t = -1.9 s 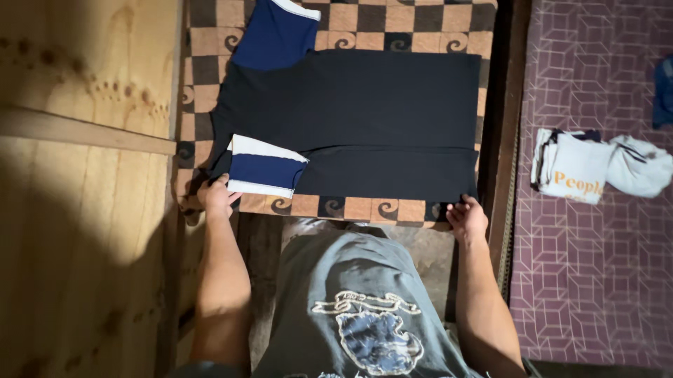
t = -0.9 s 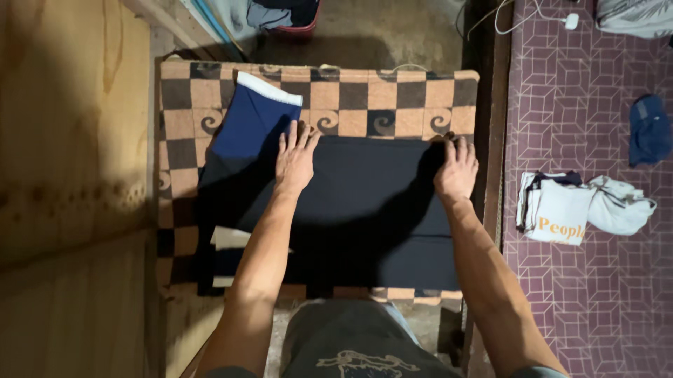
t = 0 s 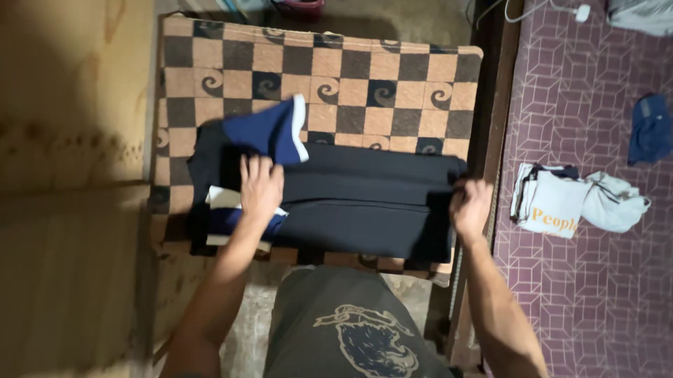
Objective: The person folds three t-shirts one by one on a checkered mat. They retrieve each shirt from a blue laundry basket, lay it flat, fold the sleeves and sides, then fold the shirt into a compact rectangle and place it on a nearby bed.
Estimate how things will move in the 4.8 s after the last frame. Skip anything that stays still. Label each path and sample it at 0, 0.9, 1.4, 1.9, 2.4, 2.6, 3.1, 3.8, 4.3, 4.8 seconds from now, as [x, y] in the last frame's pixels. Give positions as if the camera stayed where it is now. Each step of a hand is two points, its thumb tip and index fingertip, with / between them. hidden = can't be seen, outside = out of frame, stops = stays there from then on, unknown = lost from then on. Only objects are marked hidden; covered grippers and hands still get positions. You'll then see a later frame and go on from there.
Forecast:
left hand: [283, 176]/[278, 170] [276, 191]/[271, 179] [264, 157]/[246, 132] [264, 162]/[258, 161] [214, 199]/[208, 196] [221, 167]/[213, 167] [228, 180]/[217, 182] [233, 192]/[226, 174] [228, 183]/[221, 157] [235, 195]/[234, 164]
right hand: [461, 194]/[458, 189] [452, 232]/[456, 222] [332, 242]/[339, 208] [338, 238]/[346, 211] [336, 234]/[342, 209] [344, 228]/[348, 208] [287, 181]/[293, 165] [277, 189]/[281, 179] [281, 184]/[282, 176] [358, 213]/[370, 195]

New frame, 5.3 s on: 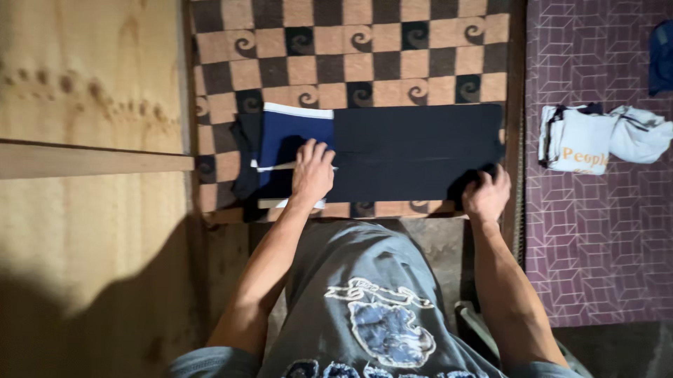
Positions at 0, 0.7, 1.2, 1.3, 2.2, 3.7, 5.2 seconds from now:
black t-shirt with navy sleeves: [366, 154] [350, 139] [359, 136] [363, 139] [356, 142] [407, 135] [383, 137]
left hand: [331, 166]/[331, 152] [315, 155]/[313, 148] [309, 161]/[303, 149] [302, 165]/[295, 154] [282, 164]/[268, 155] [320, 144]/[316, 149] [355, 112]/[376, 76]
right hand: [474, 182]/[480, 172] [467, 164]/[465, 152] [467, 136]/[483, 139] [472, 135]/[488, 139] [381, 152]/[394, 138] [452, 125]/[452, 114] [413, 145]/[407, 119]

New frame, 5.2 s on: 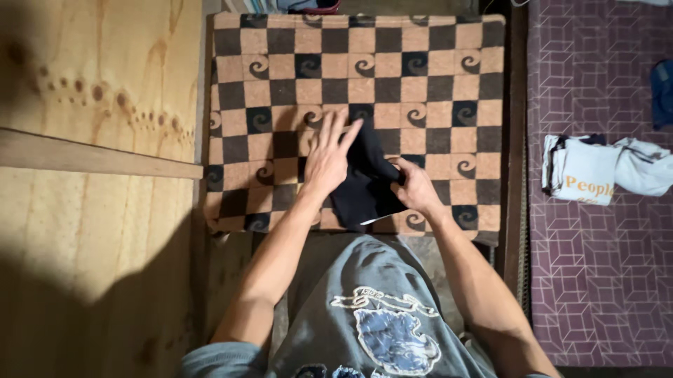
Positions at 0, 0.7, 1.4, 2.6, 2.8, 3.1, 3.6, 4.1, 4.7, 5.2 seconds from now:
black t-shirt with navy sleeves: [366, 181] [389, 170] [399, 203] [473, 354] [491, 351] [506, 340] [549, 313] [571, 316] [668, 226] [668, 226]
left hand: [336, 157]/[355, 123] [345, 200]/[355, 186] [373, 205]/[361, 193] [477, 348]/[476, 330] [497, 341]/[494, 327] [523, 332]/[520, 317] [539, 306]/[538, 289] [571, 325]/[562, 316] [572, 346]/[560, 351] outside/[551, 363]
right hand: [396, 187]/[390, 162] [404, 223]/[398, 200] [423, 234]/[441, 224] outside outside outside [601, 358]/[599, 345] [633, 322]/[636, 322] outside outside

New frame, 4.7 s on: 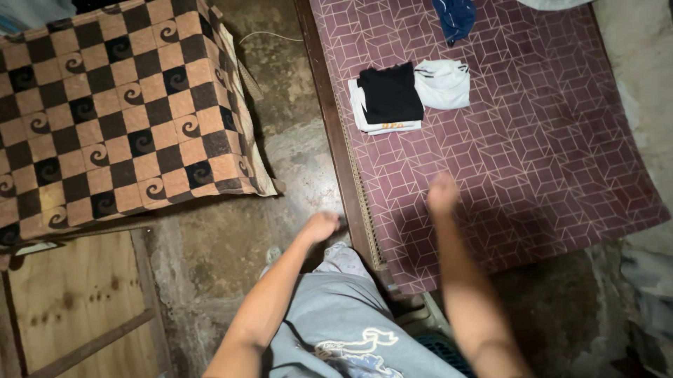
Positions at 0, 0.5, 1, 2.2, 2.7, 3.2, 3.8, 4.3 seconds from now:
teal t-shirt with white logo: outside outside outside outside [399, 356] [248, 248] [213, 188] [171, 193]
left hand: [338, 217]/[337, 225] [309, 249]/[313, 234] [266, 332]/[286, 312] outside outside [184, 308]/[210, 298] [118, 214]/[132, 204] [62, 210]/[63, 202]
right hand: [441, 173]/[438, 178] [357, 249]/[360, 239] [306, 348]/[319, 339] outside outside [199, 325]/[210, 293] [204, 187]/[193, 183] [172, 164]/[165, 166]

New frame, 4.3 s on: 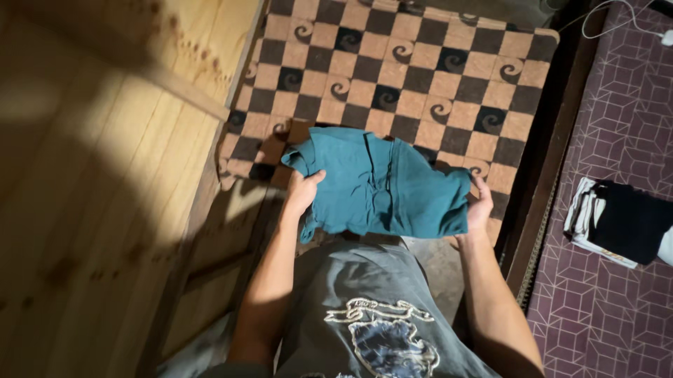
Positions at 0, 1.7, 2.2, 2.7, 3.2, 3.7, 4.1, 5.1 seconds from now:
teal t-shirt with white logo: [379, 187] [382, 152] [399, 144] [397, 162] [400, 190] [397, 206] [400, 186] [432, 155]
left hand: [323, 173]/[320, 164] [320, 176]/[304, 149] [304, 152]/[271, 140] [277, 177]/[276, 178] [277, 201]/[265, 190] [328, 167]/[311, 155] [301, 97]/[309, 103] [359, 213]/[357, 198]
right hand: [475, 182]/[454, 177] [494, 171]/[491, 158] [498, 209]/[521, 207] [518, 220]/[520, 217] [500, 247]/[499, 245] [519, 207]/[505, 210] [536, 147]/[524, 150] [481, 250]/[485, 229]

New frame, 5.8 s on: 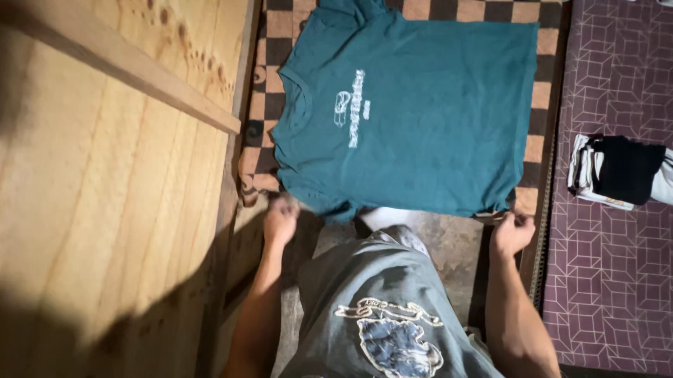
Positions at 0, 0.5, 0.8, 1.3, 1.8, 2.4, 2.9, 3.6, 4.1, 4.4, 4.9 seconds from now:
teal t-shirt with white logo: [408, 113] [397, 99] [397, 104] [405, 102] [408, 124] [401, 106] [410, 87] [410, 87] [410, 87] [410, 87] [412, 125]
left hand: [297, 205]/[288, 208] [271, 155]/[269, 155] [264, 161]/[262, 162] [270, 169]/[263, 167] [278, 163]/[269, 165] [282, 82]/[276, 81] [359, 95]/[344, 71] [373, 82]/[356, 57] [372, 75]/[355, 50] [373, 135]/[358, 111] [294, 197]/[272, 193]
right hand: [509, 208]/[513, 208] [505, 177]/[502, 175] [525, 194]/[539, 196] [517, 208]/[528, 202] [404, 195]/[408, 172] [354, 163]/[355, 137] [462, 95]/[474, 75] [502, 22]/[525, 5] [497, 96]/[517, 78] [506, 160]/[516, 144] [531, 232]/[518, 231]

